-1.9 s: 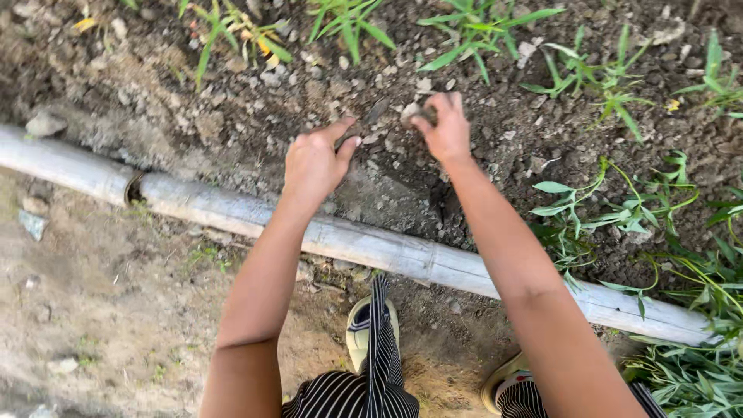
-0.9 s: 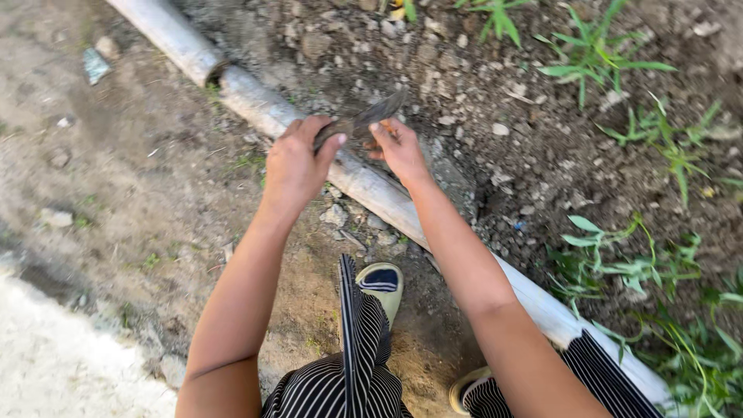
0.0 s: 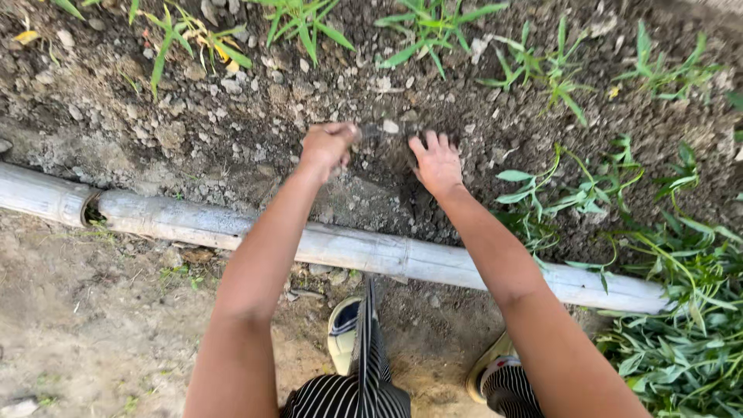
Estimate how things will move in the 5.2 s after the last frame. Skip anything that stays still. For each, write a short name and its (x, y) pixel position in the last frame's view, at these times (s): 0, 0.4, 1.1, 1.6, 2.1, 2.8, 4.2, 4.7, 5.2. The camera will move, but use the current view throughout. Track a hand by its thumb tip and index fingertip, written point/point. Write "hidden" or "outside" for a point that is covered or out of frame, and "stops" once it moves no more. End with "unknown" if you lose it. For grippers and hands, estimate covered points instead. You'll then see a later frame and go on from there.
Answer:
knife with dirty blade: (358, 132) (379, 142) (334, 207) (328, 211) (345, 220) (387, 230) (316, 214) (306, 222) (331, 223)
left hand: (354, 131)/(357, 126) (382, 154)/(382, 147) (327, 211)/(328, 207) (323, 218)/(325, 209) (320, 219)/(328, 213) (363, 230)/(369, 223) (307, 215)/(307, 212) (292, 234)/(298, 226) (325, 238)/(329, 223)
right hand: (417, 172)/(413, 141) (459, 126)/(469, 126) (437, 178)/(446, 169) (462, 172)/(500, 153) (416, 179)/(417, 170) (473, 185)/(487, 170) (416, 178)/(416, 154) (408, 185)/(412, 167) (387, 227)/(354, 189)

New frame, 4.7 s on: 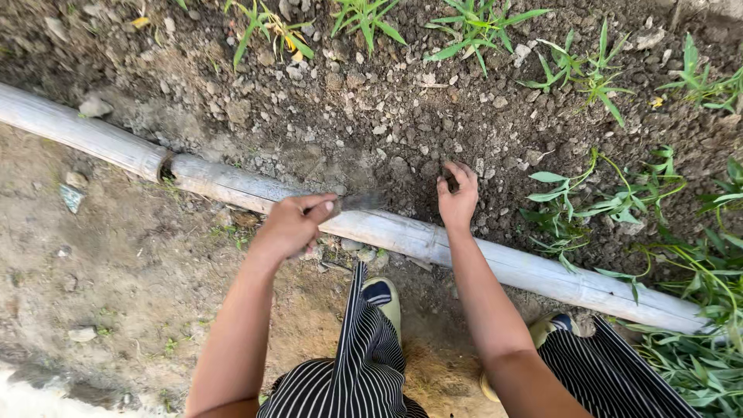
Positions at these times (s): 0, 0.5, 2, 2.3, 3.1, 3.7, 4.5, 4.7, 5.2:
knife with dirty blade: (344, 203) (366, 208) (330, 184) (333, 205) (332, 188) (246, 205) (322, 197) (385, 176) (417, 174)
dark brown rounded stone: hidden hidden (386, 203) (386, 203) (396, 179) (316, 240) (211, 320) stops
left hand: (330, 211)/(336, 206) (359, 220)/(364, 208) (316, 196)/(317, 186) (317, 198)/(323, 199) (322, 197)/(324, 192) (237, 225)/(229, 209) (311, 214)/(309, 194) (390, 185)/(386, 170) (395, 196)/(392, 176)
right hand: (442, 183)/(448, 166) (416, 221)/(389, 181) (402, 199)/(397, 187) (427, 172)/(418, 159) (394, 197)/(397, 174) (371, 190)/(365, 179) (452, 168)/(454, 156) (440, 179)/(445, 155) (470, 167)/(484, 160)

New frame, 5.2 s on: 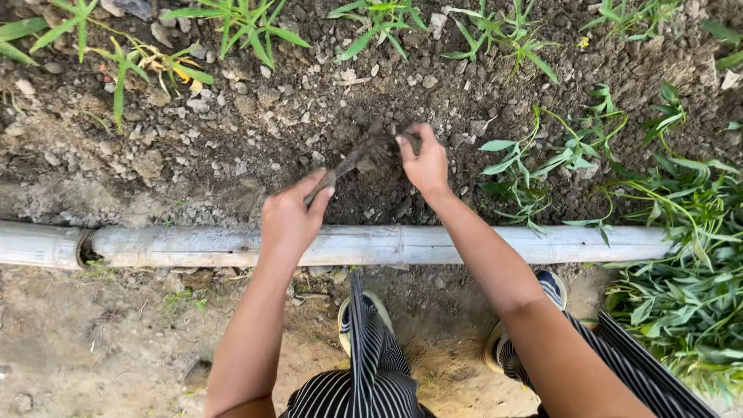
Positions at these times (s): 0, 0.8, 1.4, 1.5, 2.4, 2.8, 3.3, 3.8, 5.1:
knife with dirty blade: (344, 167) (394, 138) (414, 126) (412, 128) (391, 190) (404, 193) (416, 187) (337, 209) (345, 158)
left hand: (329, 194)/(320, 176) (384, 165)/(383, 146) (398, 157)/(398, 138) (409, 148)/(407, 129) (371, 208)/(372, 186) (397, 185)/(400, 183) (410, 202)/(408, 186) (328, 226)/(327, 209) (340, 159)/(340, 151)
right hand: (398, 144)/(410, 134) (476, 128)/(478, 104) (464, 152)/(443, 132) (472, 131)/(454, 112) (481, 170)/(478, 155) (455, 202)/(481, 189) (442, 202)/(454, 166) (420, 186)/(429, 161) (430, 180)/(425, 160)

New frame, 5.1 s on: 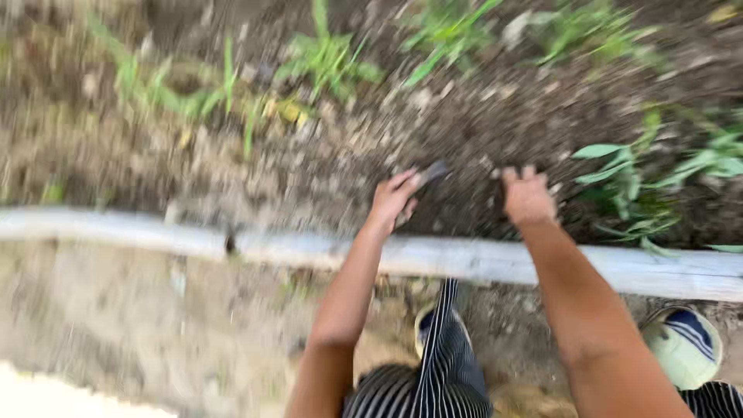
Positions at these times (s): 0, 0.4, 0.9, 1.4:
knife with dirty blade: (420, 179) (481, 174) (537, 182) outside
left hand: (415, 180)/(416, 172) (465, 202)/(466, 183) (519, 209)/(522, 187) outside
right hand: (513, 200)/(507, 179) (553, 152)/(566, 163) (671, 295)/(668, 269) outside

